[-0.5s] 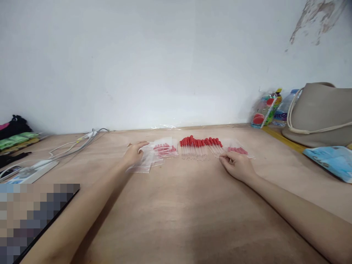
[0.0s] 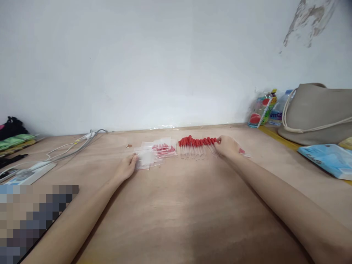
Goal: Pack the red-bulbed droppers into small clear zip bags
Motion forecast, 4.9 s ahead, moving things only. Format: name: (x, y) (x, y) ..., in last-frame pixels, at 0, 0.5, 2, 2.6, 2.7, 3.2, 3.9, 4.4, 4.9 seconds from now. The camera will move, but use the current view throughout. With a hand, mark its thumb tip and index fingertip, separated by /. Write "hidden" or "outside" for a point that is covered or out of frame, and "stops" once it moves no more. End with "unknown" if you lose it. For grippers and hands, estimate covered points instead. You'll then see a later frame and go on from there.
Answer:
small clear zip bag: (144, 157) (187, 182) (193, 182) (191, 179) (191, 179) stops
red-bulbed dropper: (219, 142) (217, 143) (218, 166) (200, 182) (199, 182) (198, 185) stops
red-bulbed dropper: hidden hidden hidden hidden hidden hidden (192, 139) (221, 139) (211, 170)
left hand: (136, 155)/(139, 156) (172, 188)/(183, 178) (180, 195)/(189, 181) (181, 192)/(190, 176) unknown
right hand: (217, 143)/(217, 142) (214, 142)/(219, 141) (223, 153)/(226, 154) (210, 183)/(213, 178) (208, 184)/(210, 178) (209, 184)/(213, 189) (188, 138)/(190, 139) (218, 132)/(216, 135) (216, 161)/(221, 162)

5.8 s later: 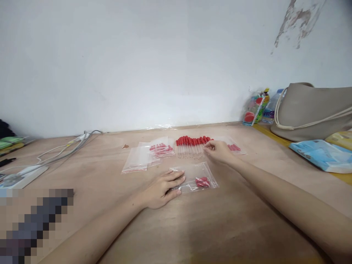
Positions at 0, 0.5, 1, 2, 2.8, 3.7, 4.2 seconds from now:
red-bulbed dropper: hidden (195, 140) (223, 157) (195, 177) (195, 177) (195, 177) hidden
red-bulbed dropper: hidden hidden hidden hidden hidden (218, 159) (204, 166)
right hand: (205, 149)/(205, 150) (194, 143)/(193, 140) (223, 146)/(225, 143) (209, 167)/(205, 168) unknown

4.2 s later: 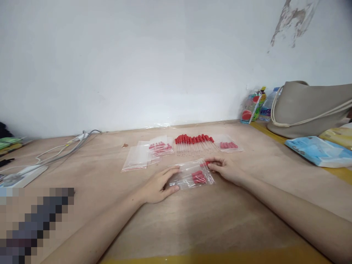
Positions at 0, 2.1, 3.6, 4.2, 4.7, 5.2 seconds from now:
small clear zip bag: (191, 175) (192, 174) (192, 173) (192, 173) (204, 150) (227, 143)
red-bulbed dropper: (203, 164) (189, 168) (189, 168) hidden hidden hidden
red-bulbed dropper: hidden (195, 138) (196, 170) hidden hidden hidden
left hand: (178, 188)/(183, 171) (178, 188)/(185, 173) (178, 188)/(185, 173) (178, 188)/(185, 173) (173, 175)/(174, 158) (145, 157)/(138, 151)
right hand: (207, 164)/(206, 161) (193, 140)/(196, 143) (204, 166)/(202, 156) (204, 158)/(204, 154) (215, 141)/(215, 144) (232, 143)/(243, 140)

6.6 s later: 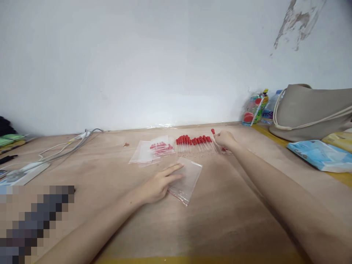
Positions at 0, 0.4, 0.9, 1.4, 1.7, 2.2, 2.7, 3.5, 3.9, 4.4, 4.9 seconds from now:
small clear zip bag: (185, 180) (186, 181) (182, 184) (179, 176) (179, 175) (179, 174) (184, 174) (194, 170) stops
red-bulbed dropper: (215, 136) (213, 155) (213, 157) (210, 158) (201, 164) (195, 173) (192, 175) (196, 175) stops
red-bulbed dropper: hidden hidden hidden hidden hidden hidden hidden hidden (204, 140) (208, 135) (214, 157)
left hand: (170, 182)/(186, 177) (183, 188)/(188, 180) (182, 186)/(188, 173) (187, 183)/(187, 170) (188, 183)/(185, 165) (187, 179)/(185, 164) (180, 186)/(184, 169) (180, 180)/(185, 173) (180, 177)/(185, 173) (180, 180)/(186, 173) (180, 180)/(184, 167)
right hand: (213, 137)/(215, 141) (209, 152)/(214, 144) (212, 152)/(214, 149) (209, 154)/(213, 151) (204, 162)/(204, 161) (198, 175)/(197, 173) (196, 176)/(194, 176) (204, 168)/(208, 159) (201, 145)/(202, 146) (206, 137)/(207, 138) (213, 153)/(217, 151)

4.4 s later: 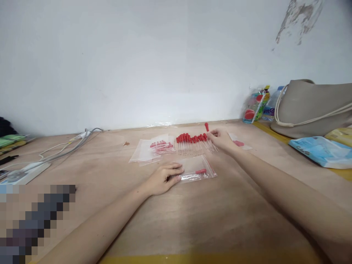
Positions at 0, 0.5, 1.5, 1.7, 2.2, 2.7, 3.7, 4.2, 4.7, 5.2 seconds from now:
red-bulbed dropper: (208, 133) (215, 155) (196, 169) (196, 171) (196, 171) (196, 171) (196, 171) (196, 171) hidden hidden
red-bulbed dropper: hidden hidden hidden hidden hidden (196, 140) (223, 152) (220, 156) (205, 164) (198, 170)
right hand: (207, 134)/(208, 136) (214, 151)/(217, 149) (207, 168)/(204, 166) (208, 153)/(209, 153) (196, 142)/(198, 137) (193, 141)/(198, 137) (220, 150)/(226, 142) (218, 153)/(221, 149) (211, 167)/(208, 163) (206, 169)/(203, 169)

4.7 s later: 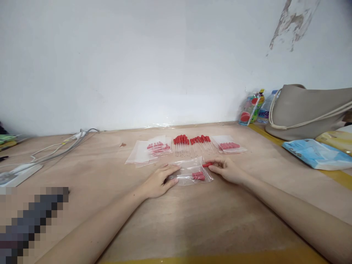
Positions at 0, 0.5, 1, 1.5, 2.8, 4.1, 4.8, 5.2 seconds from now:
red-bulbed dropper: (202, 166) (195, 172) (191, 172) (191, 172) hidden hidden hidden hidden
red-bulbed dropper: hidden hidden hidden (197, 142) (200, 165) (193, 170) stops
left hand: (178, 180)/(183, 168) (178, 180)/(182, 166) (177, 181)/(176, 176) (177, 181)/(181, 171) (177, 181)/(182, 167) stops
right hand: (208, 168)/(205, 165) (203, 171)/(199, 170) (203, 147)/(201, 146) (198, 146)/(199, 140) (203, 164)/(206, 163) unknown

